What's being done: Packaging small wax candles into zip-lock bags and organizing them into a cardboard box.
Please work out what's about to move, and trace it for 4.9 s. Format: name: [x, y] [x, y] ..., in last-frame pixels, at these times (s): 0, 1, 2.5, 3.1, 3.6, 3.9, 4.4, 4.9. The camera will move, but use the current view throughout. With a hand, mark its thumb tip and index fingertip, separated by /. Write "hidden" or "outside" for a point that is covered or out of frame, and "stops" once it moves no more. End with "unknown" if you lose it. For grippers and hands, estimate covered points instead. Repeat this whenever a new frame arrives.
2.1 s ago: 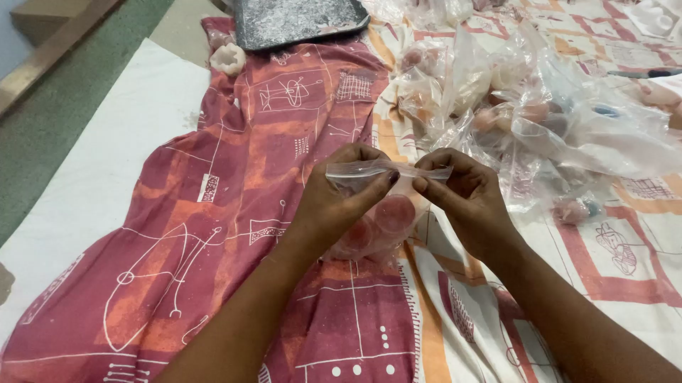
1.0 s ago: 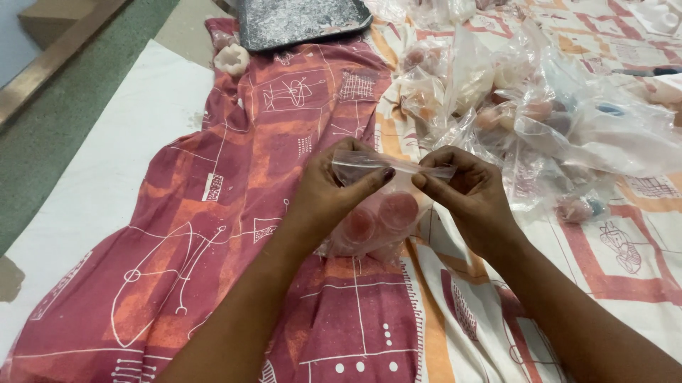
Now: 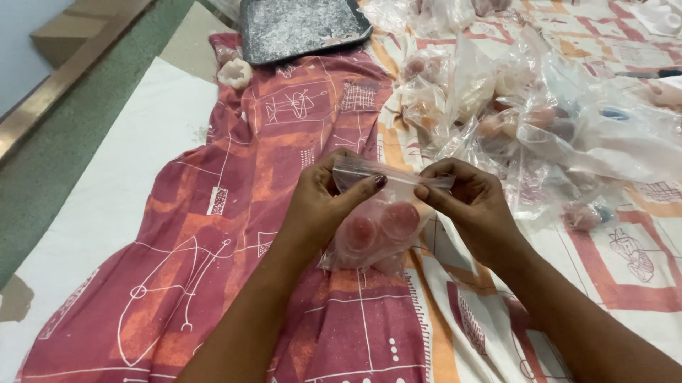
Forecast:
zip-lock bag of pink candles: [379, 219] [375, 216] [395, 201] [387, 206] [395, 211] [407, 200] [386, 201] [388, 200]
left hand: [378, 183]/[374, 177] [361, 172]/[360, 162] [376, 186]/[373, 181] [369, 176]/[369, 165] [381, 191]/[379, 163] [397, 220]/[380, 145] [394, 204]/[391, 176] [362, 169]/[385, 178]
right hand: [425, 192]/[423, 181] [432, 184]/[436, 177] [456, 171]/[466, 166] [424, 190]/[422, 164] [452, 185]/[447, 176] [461, 173]/[461, 162] [412, 233]/[403, 180] [415, 210]/[406, 189]

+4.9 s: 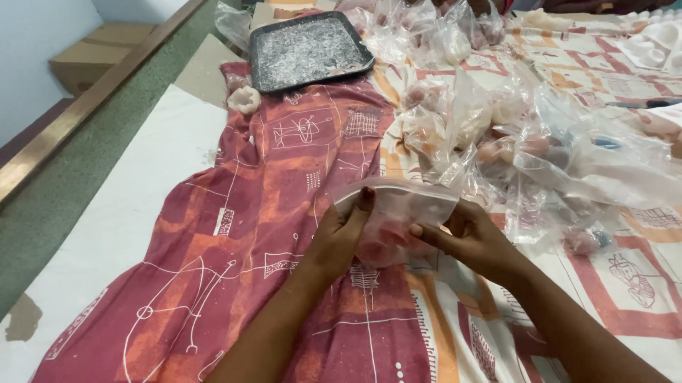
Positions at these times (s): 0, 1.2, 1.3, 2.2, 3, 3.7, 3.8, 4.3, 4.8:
zip-lock bag of pink candles: [392, 223] [396, 240] [396, 240] [394, 237] [396, 240] [398, 239] [398, 243] [395, 243] [391, 242]
left hand: [368, 194]/[389, 202] [360, 206]/[373, 194] [355, 200]/[371, 197] [375, 206]/[382, 188] [366, 211]/[380, 199] [358, 208]/[369, 212] [347, 201]/[364, 212] [372, 221]/[369, 201] [362, 219]/[367, 214]
right hand: [419, 233]/[410, 214] [451, 205]/[441, 193] [450, 206]/[441, 195] [428, 220]/[422, 201] [439, 215]/[427, 205] [445, 218]/[426, 215] [447, 221]/[425, 220] [426, 223]/[416, 193] [423, 222]/[418, 214]

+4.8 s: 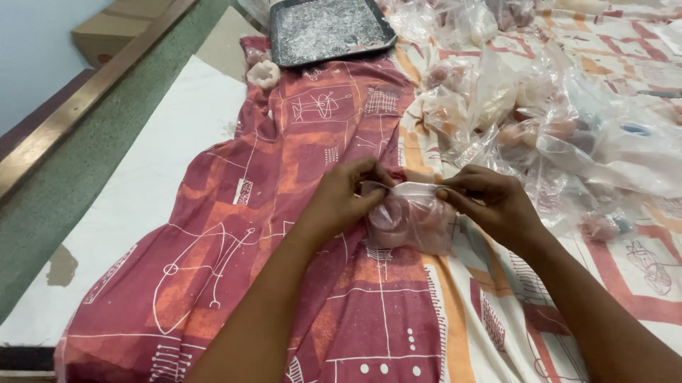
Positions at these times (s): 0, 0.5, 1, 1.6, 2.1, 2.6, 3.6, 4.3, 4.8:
zip-lock bag of pink candles: [410, 217] [410, 221] [412, 220] [411, 218] [416, 218] [418, 220] [409, 201] [412, 196] [409, 192]
left hand: [382, 192]/[388, 186] [378, 198]/[383, 191] [378, 196]/[379, 190] [376, 199]/[380, 197] [408, 243]/[407, 182] [416, 252]/[413, 192] [398, 188]/[412, 202] [392, 176]/[414, 190] [387, 173]/[412, 191]
right hand: [444, 197]/[439, 190] [454, 207]/[439, 195] [460, 210]/[442, 196] [459, 212]/[438, 198] [456, 209]/[437, 196] [451, 210]/[434, 195] [457, 181]/[450, 177] [466, 166]/[448, 177] [468, 162]/[456, 170]

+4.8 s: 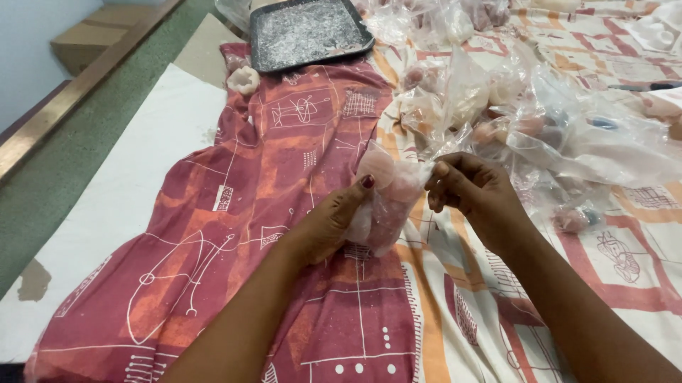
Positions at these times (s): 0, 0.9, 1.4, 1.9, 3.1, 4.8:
zip-lock bag of pink candles: [388, 197] [296, 221] outside outside outside hidden
left hand: [364, 180]/[392, 196] [254, 218]/[300, 231] outside outside outside unknown
right hand: [445, 165]/[434, 173] [409, 238]/[401, 225] unknown

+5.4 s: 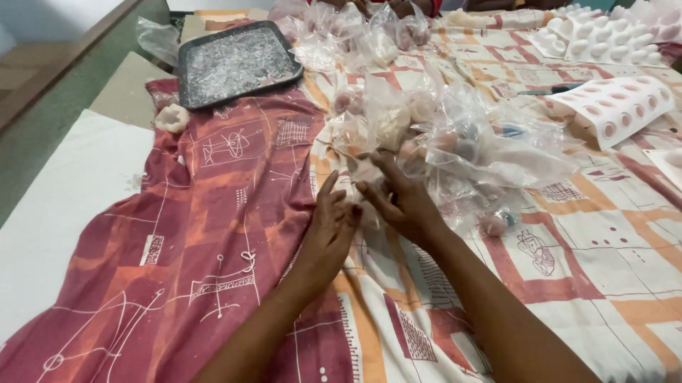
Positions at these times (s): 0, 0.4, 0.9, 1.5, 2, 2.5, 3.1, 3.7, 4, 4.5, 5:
small clear bag of pale candles: [360, 194] [357, 238] [354, 246] [343, 265] [358, 278] [291, 256] [291, 264] stops
zip-lock bag of cream candles: [390, 120] [390, 120] [382, 129] [355, 178] [356, 182] [379, 228] [387, 281] stops
zip-lock bag of ivory candles: [422, 105] [422, 105] [422, 105] [422, 105] [390, 128] [367, 179] [374, 210] [361, 199] [367, 211] [355, 213] [362, 209]
zip-lock bag of orange candles: [350, 136] [350, 136] [350, 136] [350, 136] [350, 136] [319, 178] [308, 184] [289, 187] stops
left hand: [363, 213]/[342, 174] [349, 208]/[335, 176] [357, 208]/[338, 166] [303, 183]/[291, 161] [392, 263]/[382, 261] [321, 196]/[308, 216] [340, 204]/[335, 199] [308, 182]/[318, 183] [343, 200]/[339, 165] [340, 190]/[336, 190] [345, 198]/[339, 185]
right hand: [365, 188]/[363, 157] [372, 177]/[377, 144] [346, 141]/[367, 112] [362, 179]/[351, 179] [354, 147]/[349, 109] [360, 188]/[357, 180] [394, 193]/[373, 177] [381, 206]/[373, 173] [398, 195]/[379, 180] [378, 190]/[377, 178] [386, 183]/[384, 181]

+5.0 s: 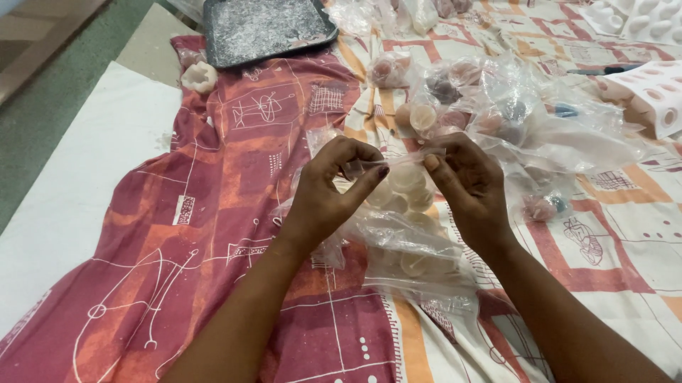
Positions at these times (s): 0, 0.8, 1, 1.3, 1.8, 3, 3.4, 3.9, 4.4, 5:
left hand: [382, 175]/[376, 161] [386, 177]/[383, 163] [389, 179]/[385, 165] [390, 178]/[386, 165] [387, 180]/[384, 164] [382, 168]/[375, 160] [384, 168]/[379, 158] [382, 168]/[372, 160] [375, 161]/[368, 152] [365, 154]/[353, 137]
right hand: [429, 161]/[426, 158] [416, 173]/[415, 163] [412, 173]/[413, 169] [414, 173]/[413, 165] [409, 179]/[409, 164] [443, 161]/[459, 158] [420, 171]/[425, 154] [423, 169]/[426, 159] [433, 159]/[432, 159] [441, 155]/[424, 152]

